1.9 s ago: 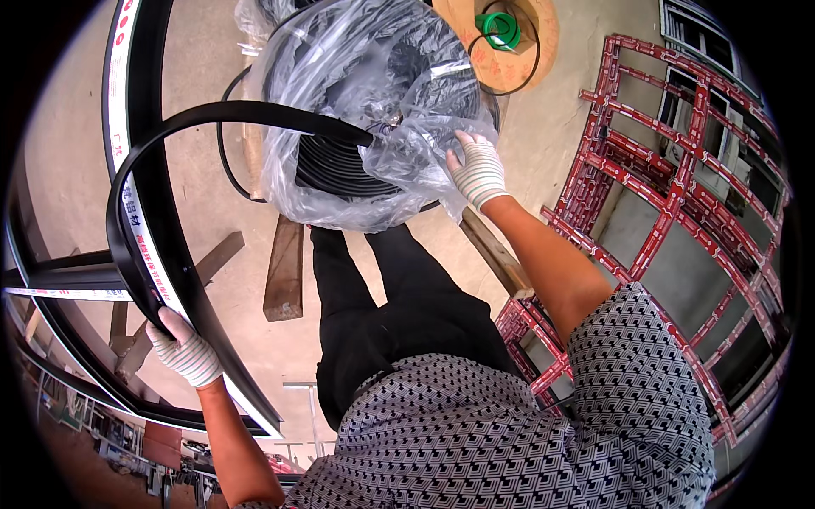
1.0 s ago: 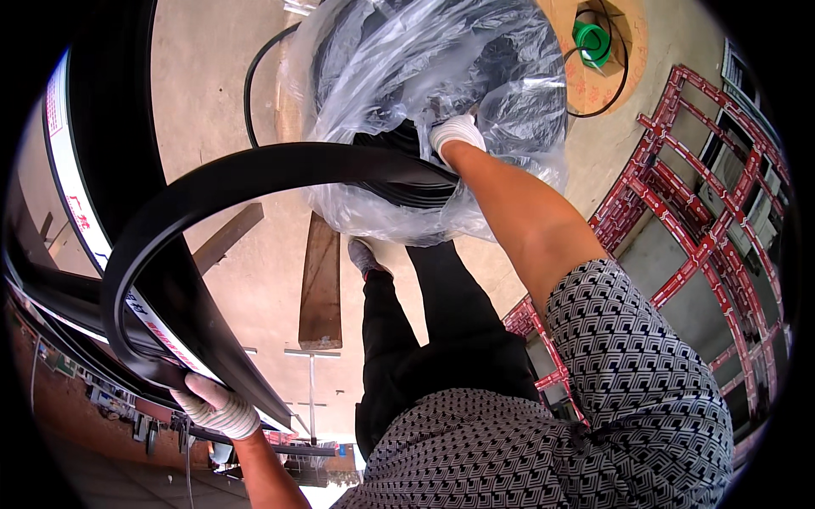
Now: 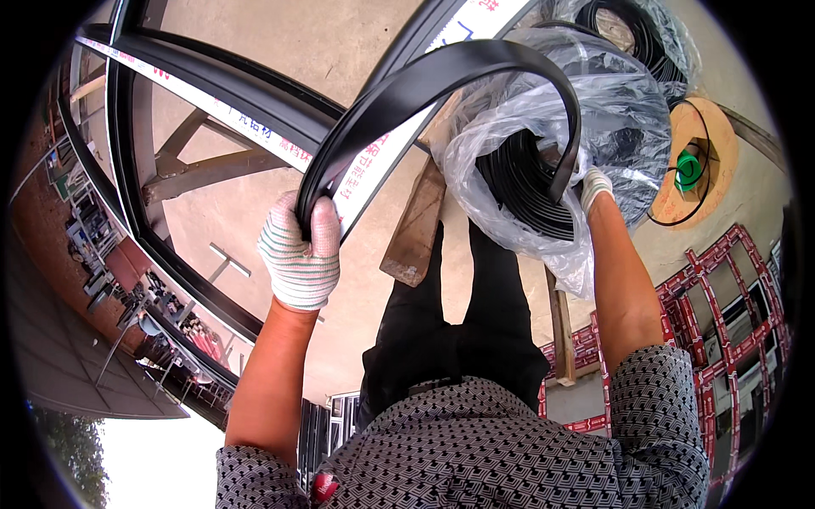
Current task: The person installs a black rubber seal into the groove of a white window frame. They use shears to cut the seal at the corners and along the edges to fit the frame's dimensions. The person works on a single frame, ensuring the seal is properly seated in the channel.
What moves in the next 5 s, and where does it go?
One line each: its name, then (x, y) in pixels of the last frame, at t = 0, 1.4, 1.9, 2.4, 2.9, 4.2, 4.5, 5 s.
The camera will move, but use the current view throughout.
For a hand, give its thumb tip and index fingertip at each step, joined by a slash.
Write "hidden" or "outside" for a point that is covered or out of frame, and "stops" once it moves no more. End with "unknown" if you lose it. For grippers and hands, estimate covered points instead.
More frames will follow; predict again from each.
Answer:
black rubber seal strip: (382, 108) (385, 109) (377, 138) (374, 150) (381, 150) (375, 137) (324, 173) (323, 174)
dark-handled metal shears: hidden (456, 256) (434, 248) (421, 243) (412, 243) (413, 219) (414, 215) (549, 233)
left hand: (321, 202)/(315, 199) (354, 175)/(342, 160) (351, 192)/(355, 165) (352, 195)/(360, 169) (354, 200)/(362, 166) (329, 192)/(337, 171) (328, 185)/(323, 156) (339, 175)/(327, 165)
right hand: (585, 159)/(575, 161) (443, 280)/(466, 243) (424, 271)/(437, 238) (404, 270)/(429, 220) (402, 269)/(418, 224) (413, 229)/(429, 222) (407, 226)/(424, 215) (540, 233)/(547, 230)

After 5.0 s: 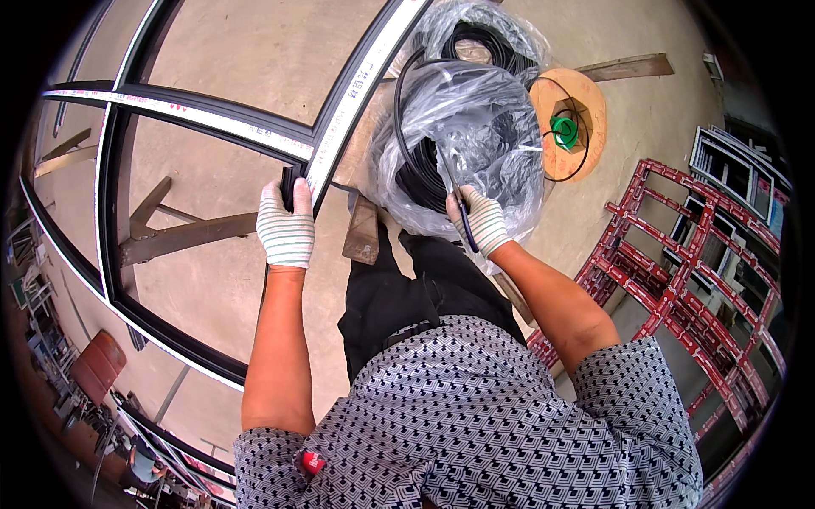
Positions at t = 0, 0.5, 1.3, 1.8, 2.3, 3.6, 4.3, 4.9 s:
black rubber seal strip: (289, 186) (287, 186) (287, 198) (291, 199) (294, 188) (292, 256) (281, 266) (331, 174)
dark-handled metal shears: (457, 197) (471, 208) (389, 143) (390, 147) (445, 158) (332, 33) (361, 19) (363, 34)
left hand: (302, 181)/(290, 182) (293, 183)/(284, 184) (292, 194)/(286, 195) (298, 198)/(287, 194) (300, 186)/(289, 184) (337, 168)/(326, 168) (332, 171)/(327, 159) (324, 180)/(323, 167)
right hand: (450, 199)/(456, 199) (467, 212)/(475, 211) (403, 149)/(403, 147) (400, 157)/(404, 154) (439, 166)/(449, 161) (336, 49)/(332, 22) (355, 21)/(352, 1) (344, 20)/(343, 5)

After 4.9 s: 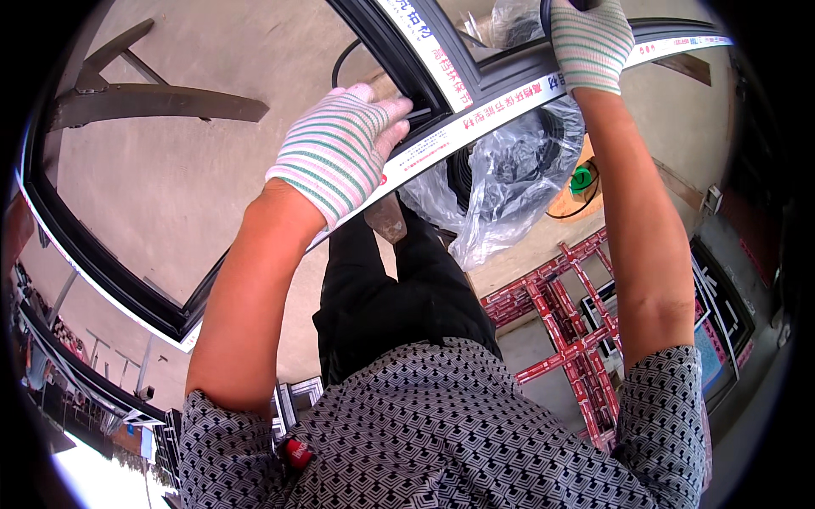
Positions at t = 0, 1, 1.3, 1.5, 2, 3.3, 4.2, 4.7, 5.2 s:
black rubber seal strip: (410, 120) (418, 127) (418, 130) (414, 129) (278, 192) (282, 187) (290, 185) (426, 129) (368, 178)
left hand: (399, 124)/(400, 102) (390, 132)/(400, 115) (391, 135)/(401, 116) (389, 140)/(397, 118) (427, 178)/(395, 123) (431, 166)/(405, 120) (446, 157)/(417, 124) (416, 128)/(409, 118) (415, 123)/(408, 118)

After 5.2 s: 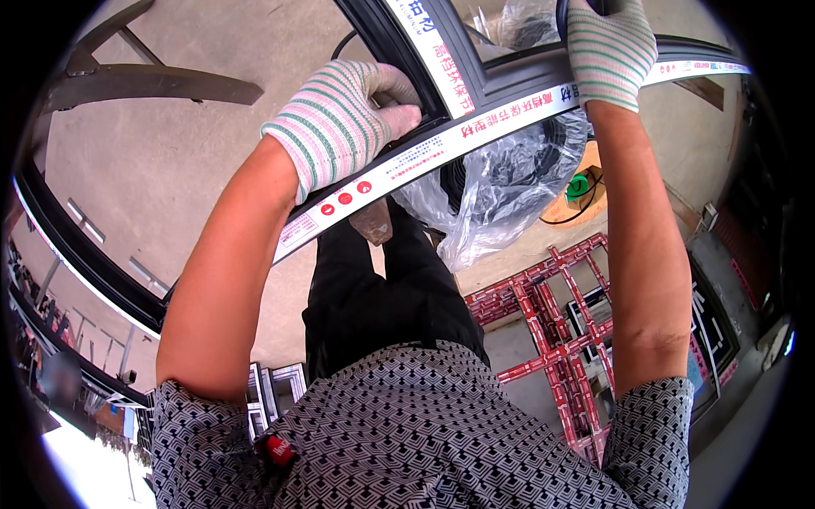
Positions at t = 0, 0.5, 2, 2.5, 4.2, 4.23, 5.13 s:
black rubber seal strip: (357, 172) (366, 166) (379, 157) (338, 160) (332, 159) stops
dark-handled metal shears: (573, 13) (582, 1) outside outside (574, 9) (574, 8) outside
left hand: (412, 115)/(405, 109) (413, 118)/(400, 115) (385, 132)/(377, 126) (310, 165)/(326, 149) (332, 242)/(314, 163) (334, 241)/(314, 163) (339, 209)/(314, 168)

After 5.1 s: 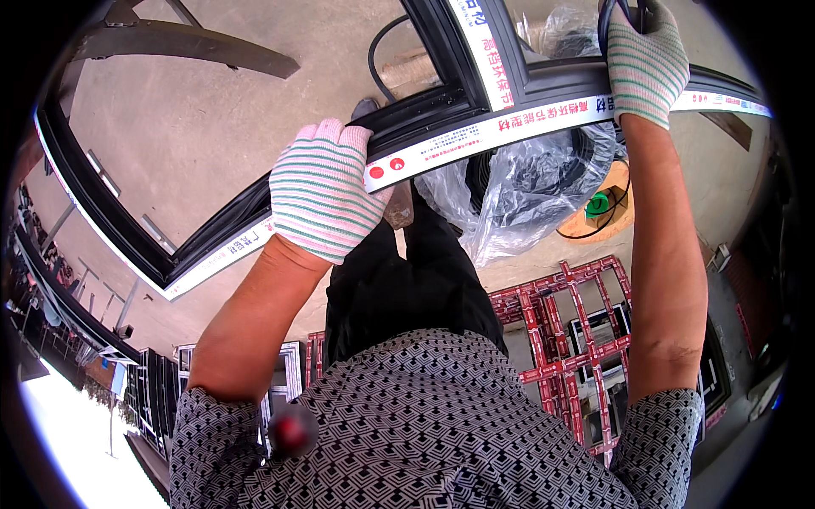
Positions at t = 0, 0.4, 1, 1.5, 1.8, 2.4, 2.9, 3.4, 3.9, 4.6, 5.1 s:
black rubber seal strip: (382, 125) (282, 181) (307, 171) (305, 167) (363, 138) (337, 153) (347, 146) (354, 143) (352, 143) (315, 161) (317, 161)
dark-handled metal shears: (624, 13) (626, 17) (627, 13) outside outside outside stops
left hand: (381, 178)/(365, 133) (409, 166)/(389, 123) (442, 157)/(419, 114) (472, 150)/(448, 115) (364, 188)/(353, 131) (343, 195)/(325, 148) (350, 197)/(337, 137) (356, 192)/(340, 143) (360, 188)/(341, 148) (321, 201)/(299, 161) (321, 201)/(300, 169)

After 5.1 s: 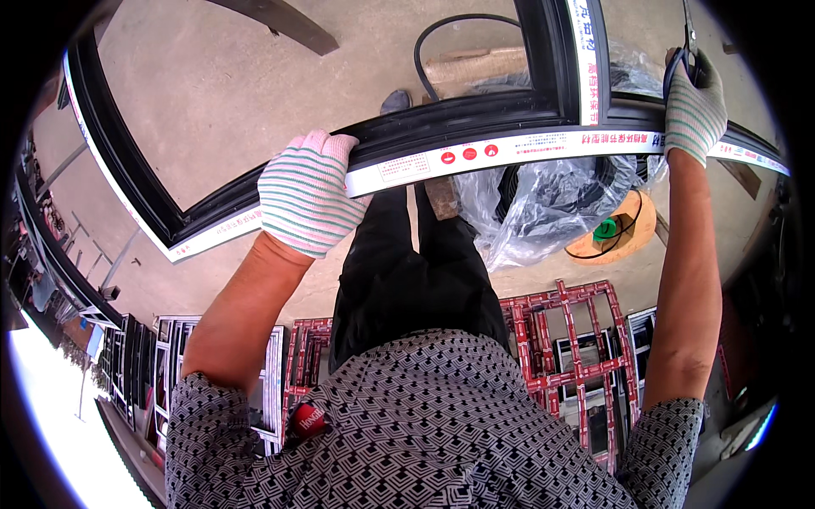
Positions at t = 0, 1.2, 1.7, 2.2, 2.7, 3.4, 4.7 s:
black rubber seal strip: (369, 136) (300, 165) (348, 146) (345, 150) (358, 149) (376, 146) (445, 125)
dark-handled metal shears: (690, 45) (696, 47) (696, 52) (692, 51) (691, 48) (685, 51) (674, 69)
left hand: (364, 179)/(351, 140) (422, 169)/(400, 138) (344, 193)/(328, 153) (334, 198)/(317, 158) (322, 200)/(300, 166) (319, 201)/(297, 170) (448, 179)/(428, 134)

